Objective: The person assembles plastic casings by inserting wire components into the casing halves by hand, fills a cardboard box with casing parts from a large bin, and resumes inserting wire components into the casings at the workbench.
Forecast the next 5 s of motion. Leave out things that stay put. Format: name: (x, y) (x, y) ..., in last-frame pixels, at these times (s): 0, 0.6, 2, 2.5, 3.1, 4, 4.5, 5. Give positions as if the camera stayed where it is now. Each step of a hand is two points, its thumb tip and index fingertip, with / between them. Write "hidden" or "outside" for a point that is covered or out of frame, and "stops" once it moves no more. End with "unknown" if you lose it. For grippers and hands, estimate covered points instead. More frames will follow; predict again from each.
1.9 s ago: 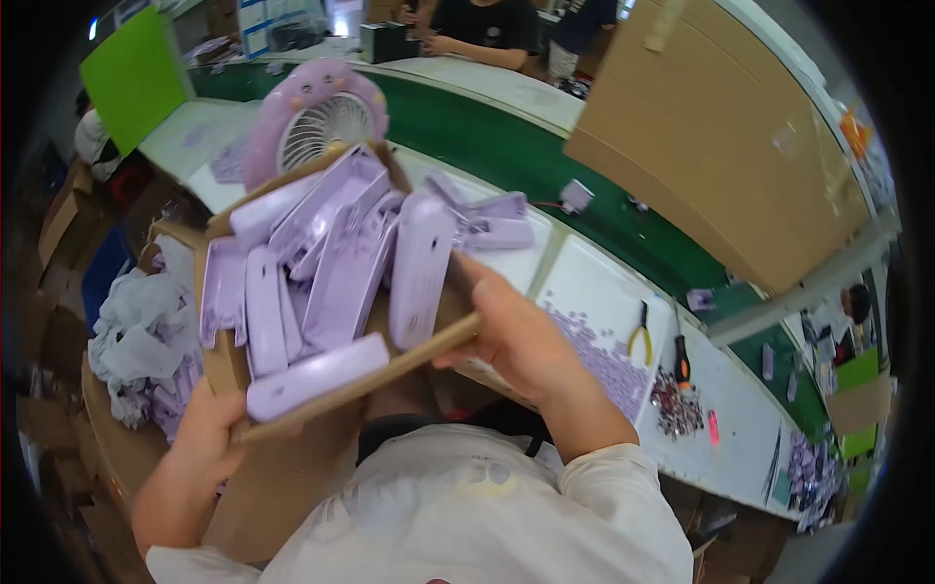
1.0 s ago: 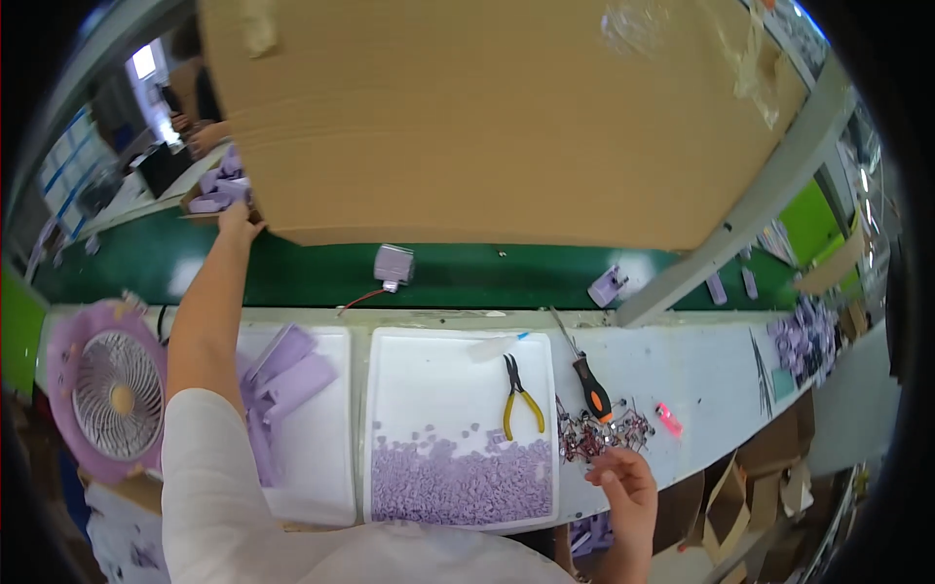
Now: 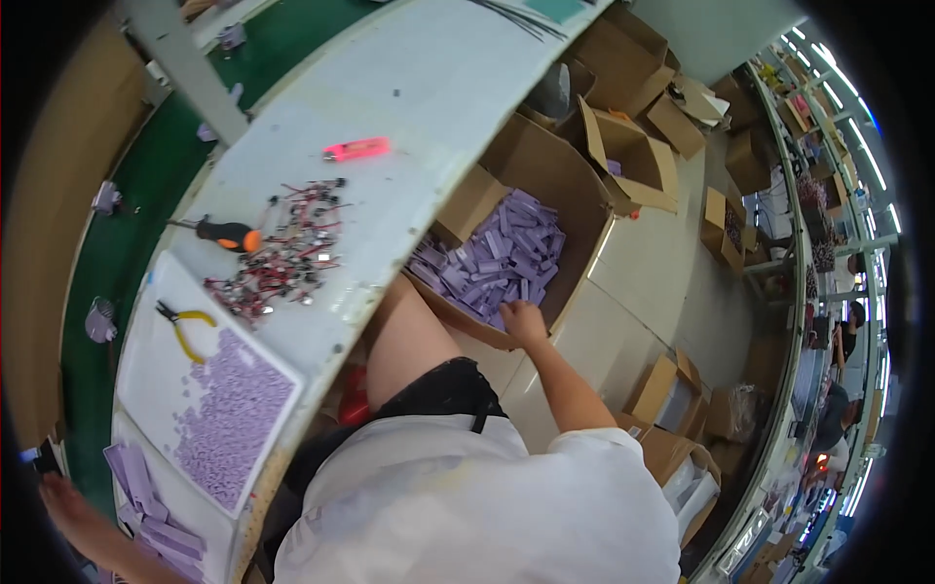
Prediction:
shallow brown cardboard box: (467, 204) (467, 204) (467, 204) (467, 204) (467, 204) (440, 191) (451, 181) (541, 219)
red plastic stool: (355, 397) (355, 397) (355, 397) (437, 371) (441, 368) (449, 363) stops
right hand: (500, 305)/(508, 309) (488, 307)/(497, 316) (599, 305)/(600, 299) (468, 384)/(473, 373) (415, 389)/(418, 387) (492, 295)/(493, 293) (526, 277)/(528, 272) (564, 229)/(590, 223)

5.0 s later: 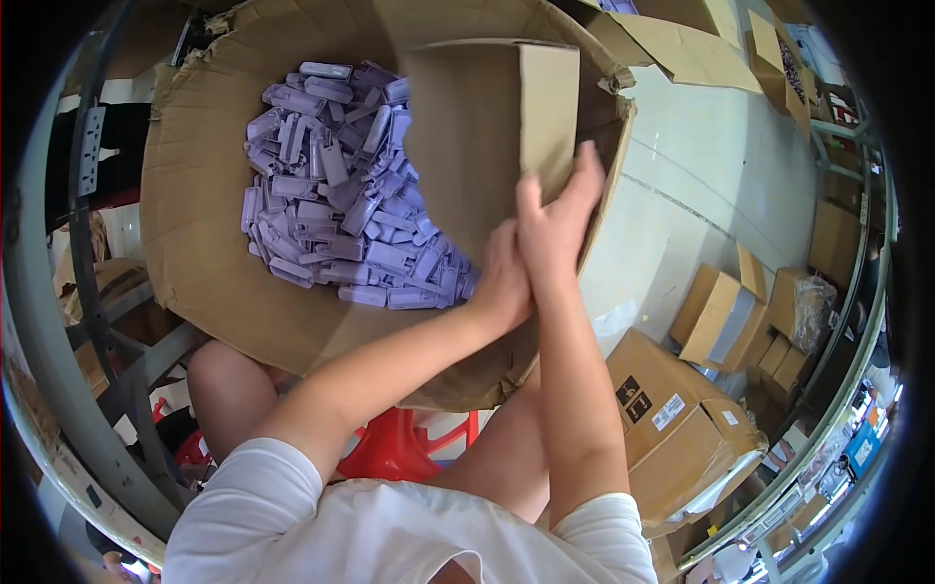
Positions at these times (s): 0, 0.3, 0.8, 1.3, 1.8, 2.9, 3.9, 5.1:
handful of purple casings: hidden hidden (333, 233) (343, 244) (454, 153) (433, 186) (433, 186) hidden
handful of purple casings: hidden hidden hidden hidden hidden (337, 184) (341, 213) (452, 149)
left hand: (541, 260)/(537, 229) (316, 197)/(299, 193) (263, 181)/(257, 196) (325, 203)/(326, 199) (393, 106)/(394, 97) (346, 73)/(340, 59) (341, 189)/(329, 172) (279, 204)/(255, 201)
right hand: (537, 180)/(596, 152) (398, 219)/(408, 215) (402, 172)/(400, 195) (334, 212)/(315, 233) (468, 165)/(472, 173) (364, 261)/(366, 265) (381, 198)/(343, 210) (392, 254)/(417, 239)

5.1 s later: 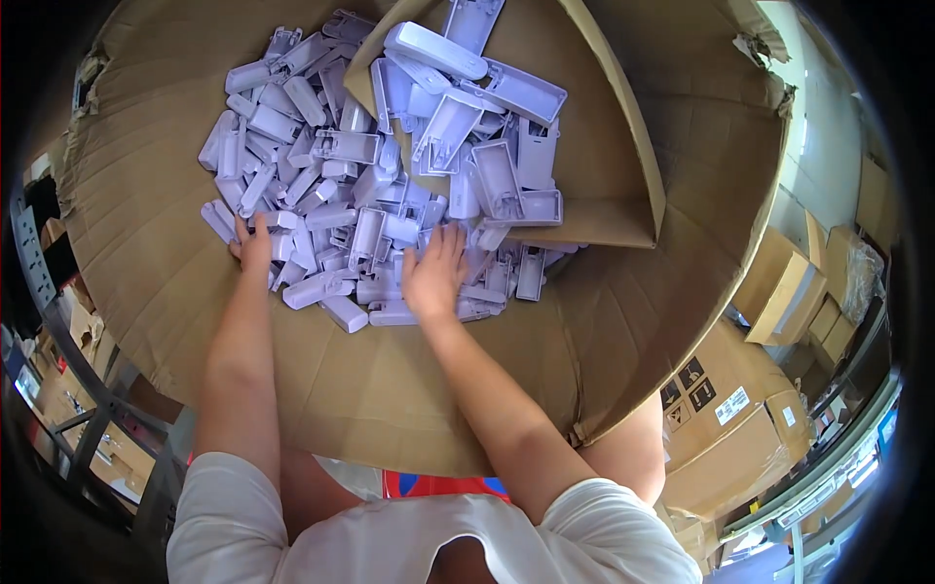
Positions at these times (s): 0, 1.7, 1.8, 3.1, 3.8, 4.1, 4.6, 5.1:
handful of purple casings: (339, 255) (417, 285) (436, 283) (459, 152) stops
handful of purple casings: hidden hidden hidden hidden (464, 272) (446, 282) (445, 307) (408, 337)
left hand: (273, 209)/(247, 210) (386, 235)/(396, 239) (398, 224)/(409, 228) (300, 161)/(269, 139) (386, 234)/(378, 242) (401, 241)/(387, 262) (459, 257)/(444, 256) (420, 267)/(413, 258)
right hand: (420, 254)/(448, 231) (441, 210)/(401, 231) (459, 200)/(418, 217) (539, 139)/(524, 133) (539, 225)/(553, 230) (503, 239)/(507, 256) (461, 242)/(459, 247) (414, 251)/(392, 270)

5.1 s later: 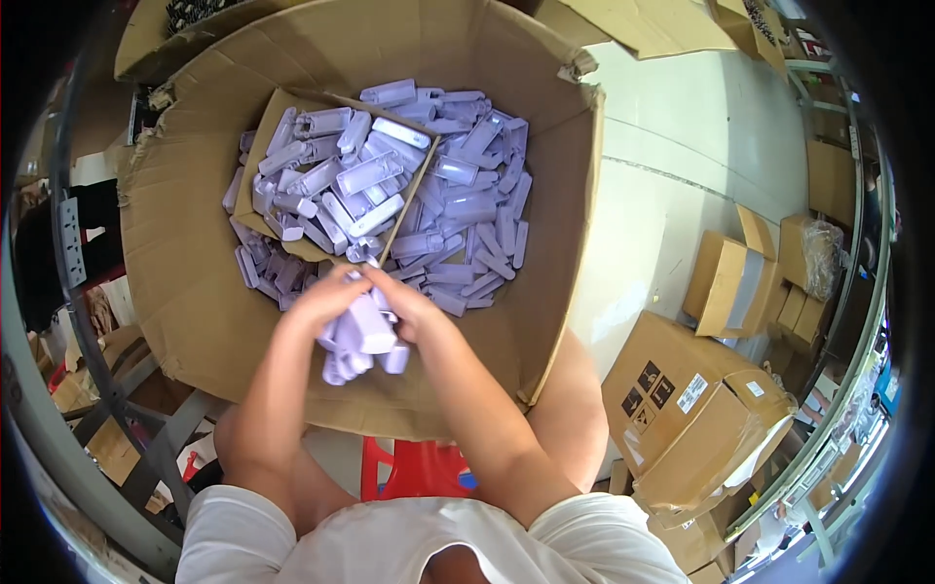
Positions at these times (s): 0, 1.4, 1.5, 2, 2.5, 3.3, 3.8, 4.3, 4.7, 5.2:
shallow brown cardboard box: (336, 175) (333, 246) (338, 253) outside outside outside outside outside outside outside
handful of purple casings: (362, 333) (338, 234) (338, 234) hidden hidden hidden hidden hidden hidden hidden
left hand: (370, 280)/(367, 278) (236, 325)/(238, 326) (239, 341)/(240, 342) outside outside outside outside outside outside outside
right hand: (365, 267)/(350, 286) (417, 205)/(416, 186) (426, 210)/(423, 187) outside/(634, 531) outside unknown

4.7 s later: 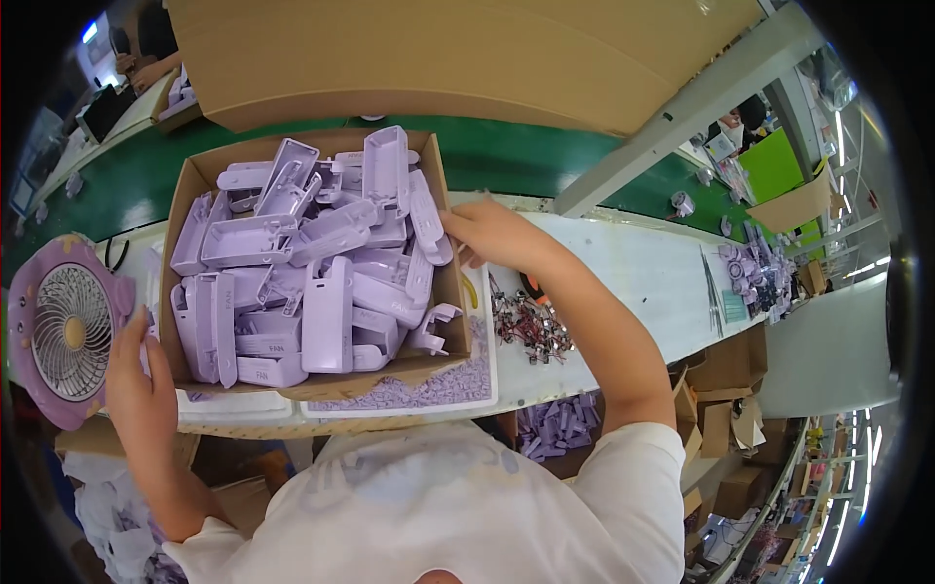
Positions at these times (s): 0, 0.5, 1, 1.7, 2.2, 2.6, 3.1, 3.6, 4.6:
purple plastic casing half: (386, 293) (393, 286) (361, 297) (410, 364) (423, 365) (422, 383) (425, 387) (438, 387) (447, 360)
small component with red and black wires: hidden hidden hidden hidden (495, 310) (465, 333) (470, 334) (467, 331) (456, 307)
left hand: (152, 339)/(149, 328) (405, 334)/(422, 290) (376, 316)/(358, 240) (387, 308)/(435, 309) (395, 312)/(442, 316) (390, 321)/(438, 318) (387, 317)/(431, 323) (401, 320)/(444, 326) (403, 301)/(439, 308)
right hand: (445, 218)/(460, 244) outside (671, 405)/(644, 411) (583, 287)/(582, 276) (492, 324)/(491, 304) (470, 333)/(473, 328) (480, 336)/(484, 327) (476, 334)/(476, 322) (473, 312)/(461, 279)

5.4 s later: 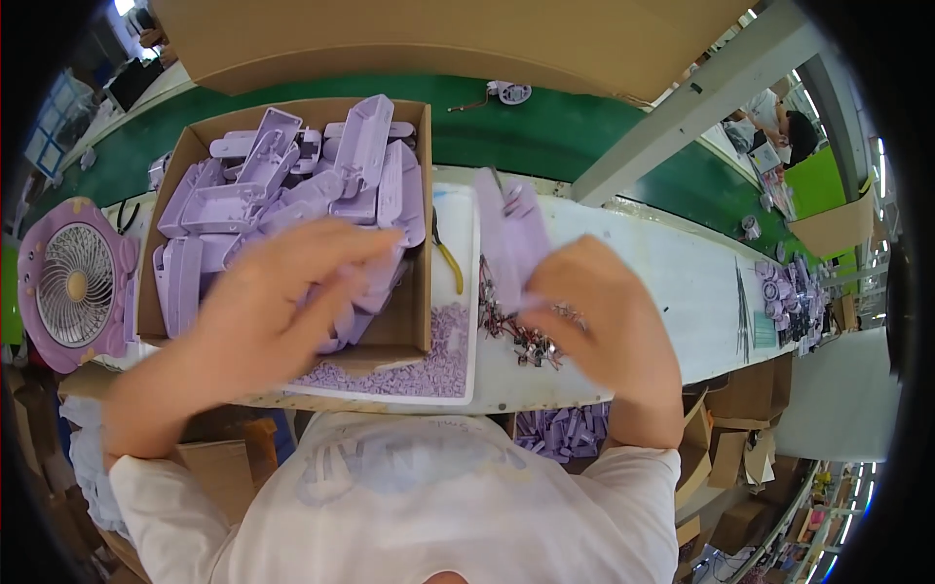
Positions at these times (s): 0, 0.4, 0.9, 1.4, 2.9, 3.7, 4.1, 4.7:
purple plastic casing half: (511, 237) (532, 150) (566, 161) (566, 161) (566, 161) (566, 161) (566, 161) hidden
purple plastic casing half: (364, 142) (373, 149) (346, 147) (306, 191) (375, 279) (382, 302) (375, 294) (375, 288)
black and orange screwdriver: (525, 245) (525, 245) (525, 245) (526, 237) (594, 236) stops
small component with red and black wires: hidden hidden hidden hidden hidden (429, 274) (408, 269) (396, 244)
left hand: (350, 283)/(382, 247) (360, 149)/(389, 138) (299, 121)/(336, 96) (307, 170)/(343, 158) (347, 184)/(411, 246) (359, 201)/(429, 279) (353, 206)/(419, 270) (363, 207)/(412, 253)
right hand: (531, 312)/(539, 295) (529, 172)/(536, 166) (541, 239)/(555, 234) (530, 253)/(528, 250) (520, 223)/(523, 220) (437, 269)/(431, 262) (416, 264)/(411, 255) (400, 245)/(397, 216)

